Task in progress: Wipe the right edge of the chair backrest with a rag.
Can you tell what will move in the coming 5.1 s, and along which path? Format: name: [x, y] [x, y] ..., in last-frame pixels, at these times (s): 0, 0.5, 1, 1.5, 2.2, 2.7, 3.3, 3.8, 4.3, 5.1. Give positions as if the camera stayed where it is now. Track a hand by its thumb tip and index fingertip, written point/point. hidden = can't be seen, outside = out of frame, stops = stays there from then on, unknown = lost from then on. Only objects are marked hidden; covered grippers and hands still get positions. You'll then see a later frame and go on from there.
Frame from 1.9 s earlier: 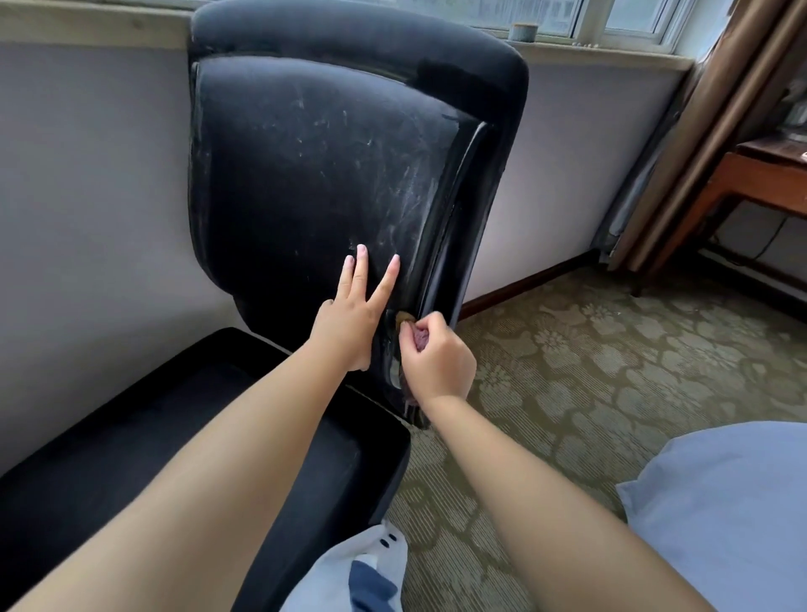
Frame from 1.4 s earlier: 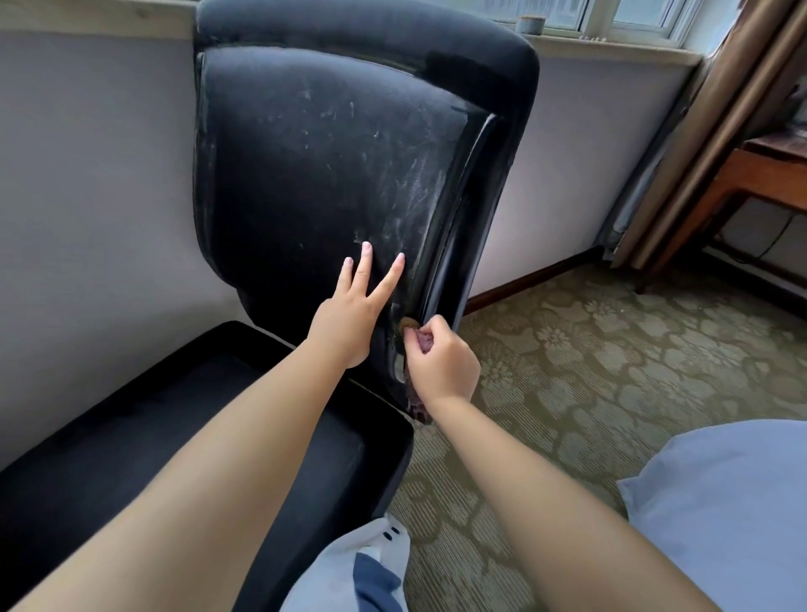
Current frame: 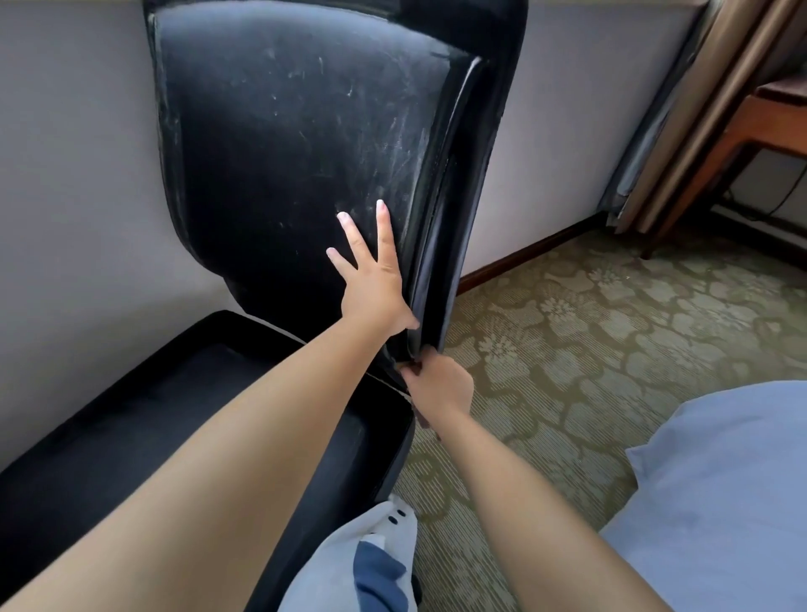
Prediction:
mauve cleaning rag: [414, 374] [417, 373] [401, 393] [400, 397] [414, 394] [411, 379] [410, 360] [417, 369] [417, 372] [422, 387]
left hand: [412, 318]/[375, 200] [410, 320]/[374, 205] [408, 319]/[374, 206] [412, 319]/[375, 205] [415, 320]/[376, 206] [424, 262]/[378, 201] [430, 258]/[378, 198] [429, 288]/[377, 207] [432, 299]/[374, 209] [431, 301]/[373, 211]
right hand: [408, 356]/[421, 360] [407, 357]/[420, 360] [394, 360]/[407, 361] [402, 363]/[410, 366] [419, 363]/[423, 361] [422, 327]/[422, 326] [419, 308]/[419, 301] [422, 324]/[414, 321] [424, 340]/[418, 332] [427, 361]/[424, 352]

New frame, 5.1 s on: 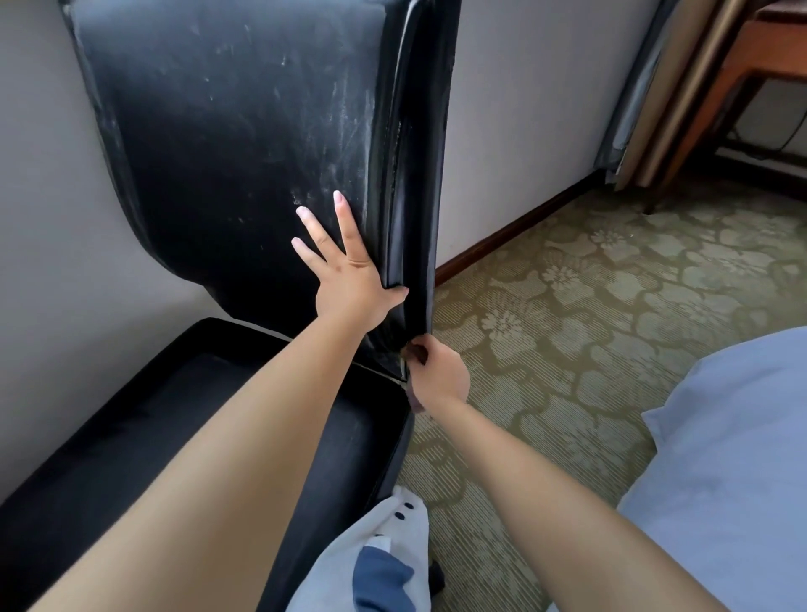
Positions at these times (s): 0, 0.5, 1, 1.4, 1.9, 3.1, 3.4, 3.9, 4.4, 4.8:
mauve cleaning rag: [412, 376] [397, 384] [400, 385] [400, 389] [390, 387] [433, 450] [436, 470] [420, 463] [423, 467] [407, 443]
left hand: [409, 284]/[330, 193] [411, 287]/[332, 195] [411, 288]/[331, 195] [411, 287]/[330, 195] [402, 285]/[329, 193] [401, 361]/[337, 271] [405, 389]/[334, 294] [401, 396]/[429, 291] [429, 360]/[451, 318] [411, 324]/[419, 296]
right hand: [415, 348]/[412, 339] [411, 345]/[407, 340] [409, 337]/[404, 338] [408, 339]/[403, 337] [402, 339]/[397, 331] [428, 390]/[425, 378] [432, 422]/[427, 407] [426, 399]/[421, 392] [427, 404]/[425, 411] [411, 389]/[409, 388]

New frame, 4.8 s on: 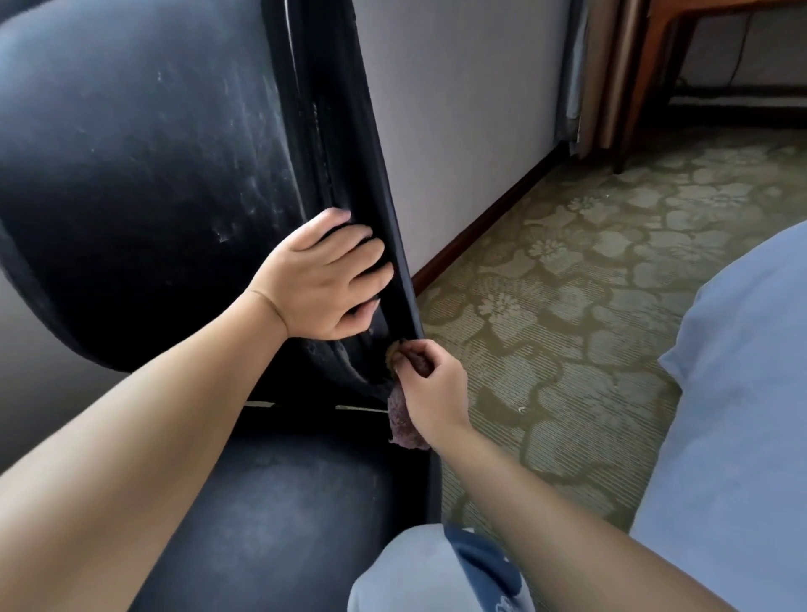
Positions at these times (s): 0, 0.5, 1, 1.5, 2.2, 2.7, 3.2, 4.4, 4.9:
mauve cleaning rag: [402, 410] [392, 417] [407, 415] [386, 378] [412, 397] [409, 408] [406, 388] [402, 417] [409, 421]
left hand: [373, 280]/[378, 254] [368, 278]/[353, 269] [368, 276]/[357, 267] [366, 272]/[357, 261] [365, 271]/[360, 273] stops
right hand: [396, 356]/[393, 355] [388, 364]/[386, 357] [396, 364]/[390, 360] [380, 335]/[374, 330] [406, 361]/[400, 356] [407, 370]/[403, 370] [406, 359]/[402, 351] [400, 375]/[400, 383] [405, 381]/[408, 390]

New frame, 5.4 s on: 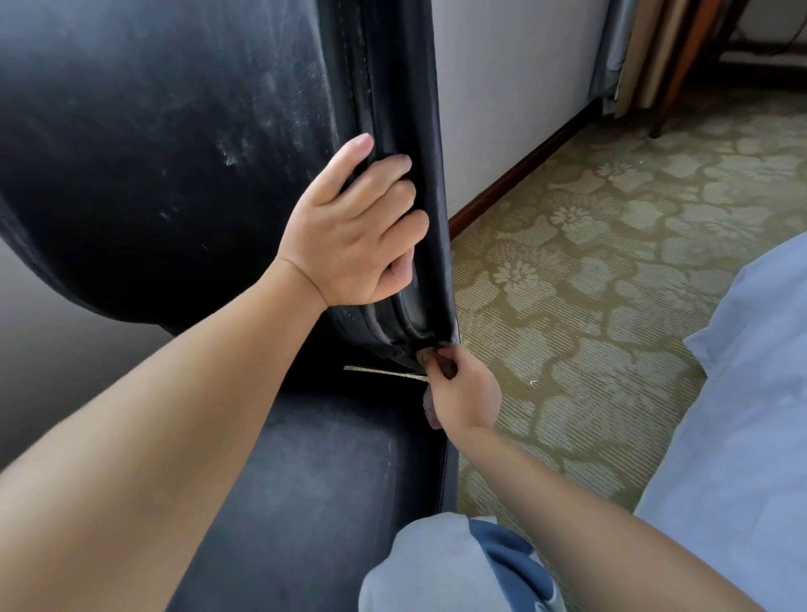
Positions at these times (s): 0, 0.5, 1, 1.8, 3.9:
mauve cleaning rag: [432, 394] [444, 401] [442, 402] [448, 404] [438, 400]
left hand: [401, 220]/[397, 218] [407, 310]/[407, 299] [404, 312]/[405, 300] [407, 311]/[407, 298] [407, 304]/[403, 290]
right hand: [431, 352]/[432, 358] [436, 363]/[442, 372] [437, 363]/[446, 377] [452, 366]/[451, 379] [435, 375]/[434, 371]

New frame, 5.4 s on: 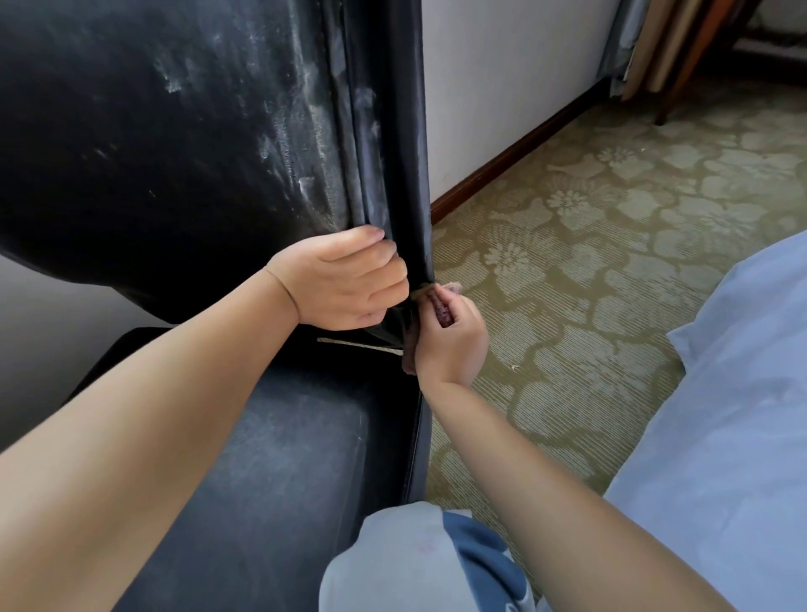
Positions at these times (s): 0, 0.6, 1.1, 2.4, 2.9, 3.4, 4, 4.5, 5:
mauve cleaning rag: [416, 334] [432, 393] [420, 382] [441, 383] [429, 268] outside [361, 203] outside outside
left hand: [389, 279]/[385, 261] [391, 280]/[389, 261] [390, 279]/[388, 262] [370, 287]/[387, 264] [260, 210]/[308, 167] [316, 175]/outside [338, 251]/[231, 18] [308, 224]/outside [322, 100]/outside
right hand: [428, 296]/[427, 287] [417, 359]/[416, 361] [405, 345]/[406, 349] [410, 330]/[417, 334] [399, 174]/[393, 172] outside [350, 217]/[375, 228] outside unknown

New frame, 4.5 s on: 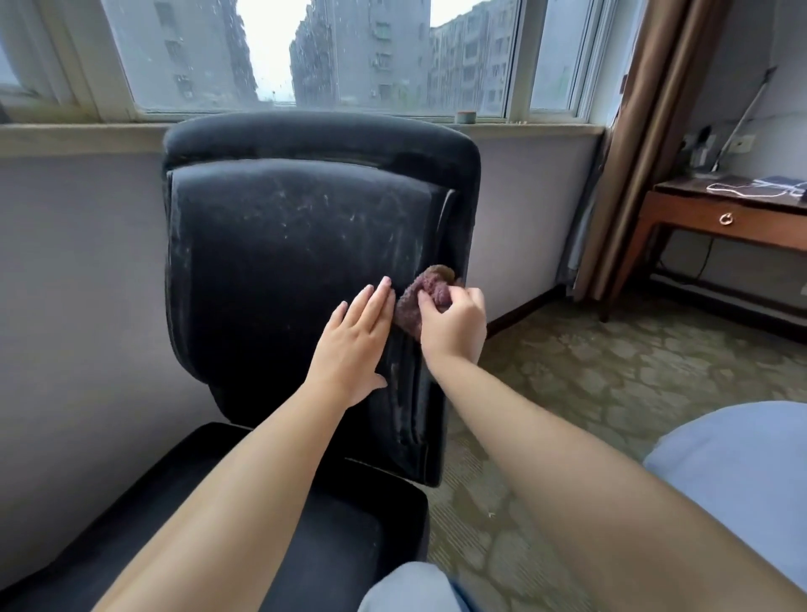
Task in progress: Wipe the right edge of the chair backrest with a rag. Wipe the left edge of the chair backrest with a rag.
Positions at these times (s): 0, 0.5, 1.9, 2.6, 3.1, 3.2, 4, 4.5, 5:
mauve cleaning rag: [424, 295] [439, 197] [417, 447] [408, 394] [417, 221] [414, 200] [383, 185] [354, 171] [357, 182]
left hand: [392, 377]/[388, 283] [414, 332]/[396, 233] [377, 434]/[385, 341] [348, 377]/[391, 324] [356, 280]/[380, 226] [358, 264]/[378, 208] [365, 253]/[353, 173] [348, 253]/[326, 168] [328, 264]/[305, 174]
right hand: [426, 290]/[437, 297] [450, 168]/[466, 177] [413, 449]/[427, 439] [409, 387]/[422, 378] [419, 220]/[435, 194] [416, 198]/[436, 172] [389, 186]/[392, 173] [322, 168]/[319, 151] [332, 175]/[332, 153]

